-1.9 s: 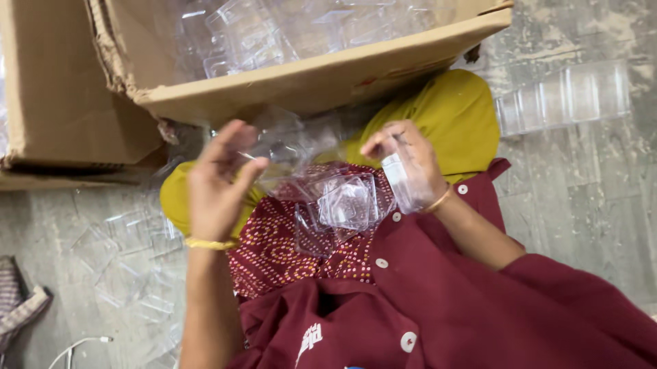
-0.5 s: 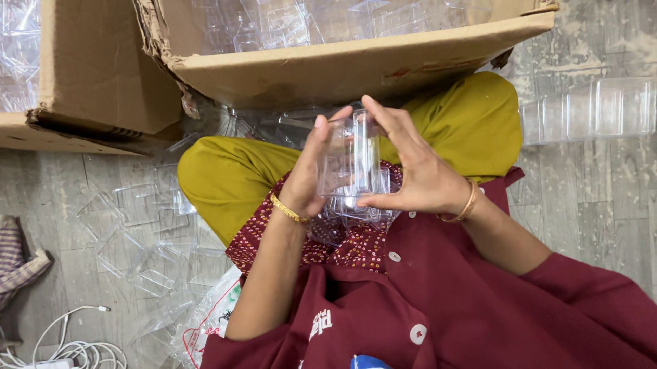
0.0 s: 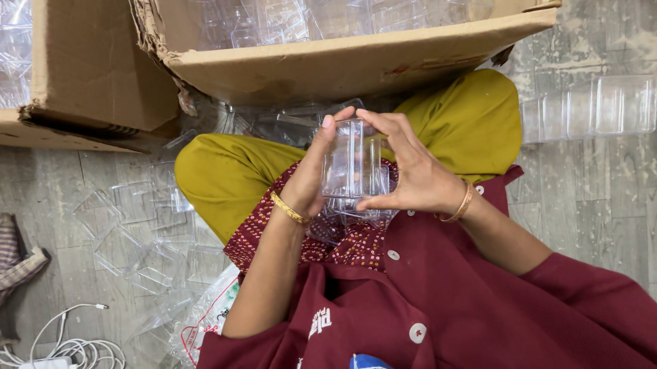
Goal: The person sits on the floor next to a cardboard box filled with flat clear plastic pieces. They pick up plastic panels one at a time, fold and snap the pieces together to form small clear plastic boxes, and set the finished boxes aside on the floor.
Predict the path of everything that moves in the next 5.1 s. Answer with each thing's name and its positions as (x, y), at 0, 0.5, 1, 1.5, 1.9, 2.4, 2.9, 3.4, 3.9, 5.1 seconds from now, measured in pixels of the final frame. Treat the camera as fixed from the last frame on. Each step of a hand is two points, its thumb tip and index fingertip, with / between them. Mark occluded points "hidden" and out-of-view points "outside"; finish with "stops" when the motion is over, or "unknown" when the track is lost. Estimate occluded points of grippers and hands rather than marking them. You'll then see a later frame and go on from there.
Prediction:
clear plastic box half: (342, 160) (375, 157) (638, 101) outside hidden hidden hidden hidden hidden hidden
clear plastic box half: (368, 159) (401, 157) (656, 100) outside hidden hidden hidden hidden hidden hidden
clear plastic box half: hidden hidden (342, 178) (300, 123) (271, 144) (294, 144) (297, 152) (322, 152) (335, 152) outside
clear plastic box half: hidden hidden hidden hidden hidden (337, 127) (370, 126) (352, 155) (360, 150) outside
left hand: (327, 119)/(356, 110) (354, 109)/(371, 102) (343, 161)/(346, 155) (267, 108)/(272, 90) (229, 136)/(267, 118) (250, 134)/(286, 114) (254, 131)/(296, 123) (290, 121)/(331, 120) (314, 122)/(350, 121) (355, 53)/(356, 3)
right hand: (359, 211)/(363, 112) (387, 192)/(425, 99) (603, 122)/outside (626, 99)/outside (354, 120)/(362, 117) (343, 136)/(334, 111) (403, 115)/(396, 86) (356, 184)/(354, 108) (357, 194)/(357, 102) (650, 102)/outside

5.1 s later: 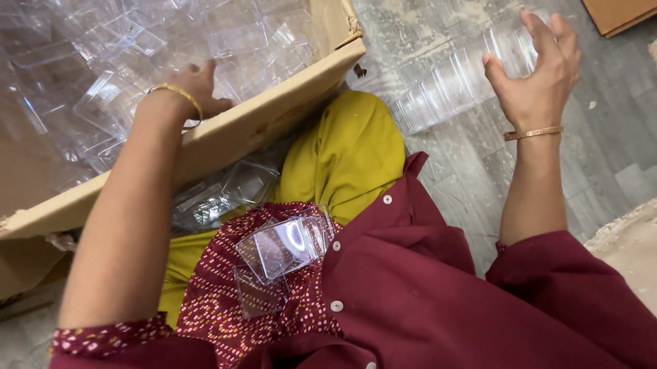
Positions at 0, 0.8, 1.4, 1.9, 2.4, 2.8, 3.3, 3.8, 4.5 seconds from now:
clear plastic box half: (277, 249) (277, 249) (220, 217) (257, 239) (251, 231) (254, 229) (259, 226) (264, 224) (285, 161)
clear plastic box half: (303, 238) (303, 238) (260, 203) (280, 225) (275, 215) (282, 217) (285, 215) (290, 213) (305, 163)
clear plastic panel: hidden (160, 162) (231, 190) stops
clear plastic panel: hidden hidden (307, 171) (281, 174) stops
left hand: (232, 108)/(214, 63) (87, 139)/(89, 113) (195, 246)/(182, 226) (216, 226)/(239, 211) (216, 214)/(251, 188) (217, 215)/(246, 187) (229, 207)/(260, 182) (239, 198)/(275, 184) (270, 207)/(264, 195)
right hand: (488, 64)/(526, 20) (431, 103)/(438, 76) (314, 140)/(305, 130) (290, 261)/(261, 227) (284, 271)/(241, 183) (287, 270)/(242, 188) (289, 270)/(247, 185) (289, 271)/(254, 184) (293, 208)/(287, 122)

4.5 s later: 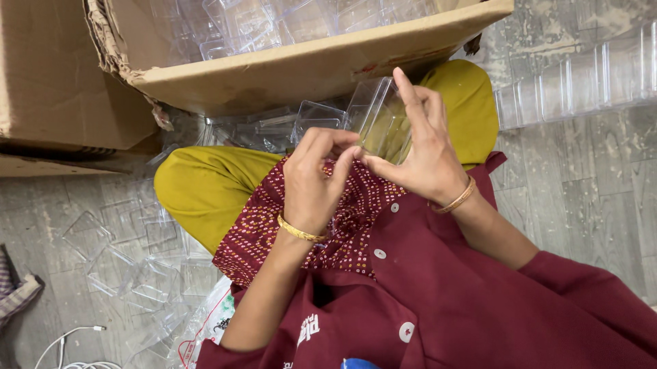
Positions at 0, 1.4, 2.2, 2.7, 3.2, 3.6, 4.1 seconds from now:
clear plastic box half: (372, 115) outside outside hidden hidden hidden hidden
clear plastic box half: (390, 123) outside outside hidden hidden hidden hidden
row of clear plastic boxes: (575, 82) (575, 82) (610, 83) (604, 8) outside outside outside
left hand: (354, 148)/(353, 135) (301, 31)/(286, 45) (288, 38)/(275, 51) (287, 62)/(276, 70) (292, 78)/(285, 82) (299, 77)/(291, 87) (290, 68)/(316, 26)
right hand: (367, 160)/(400, 70) outside (487, 118)/(548, 114) (526, 31)/(589, 34) (544, 3)/(597, 4) outside (504, 79)/(510, 65)

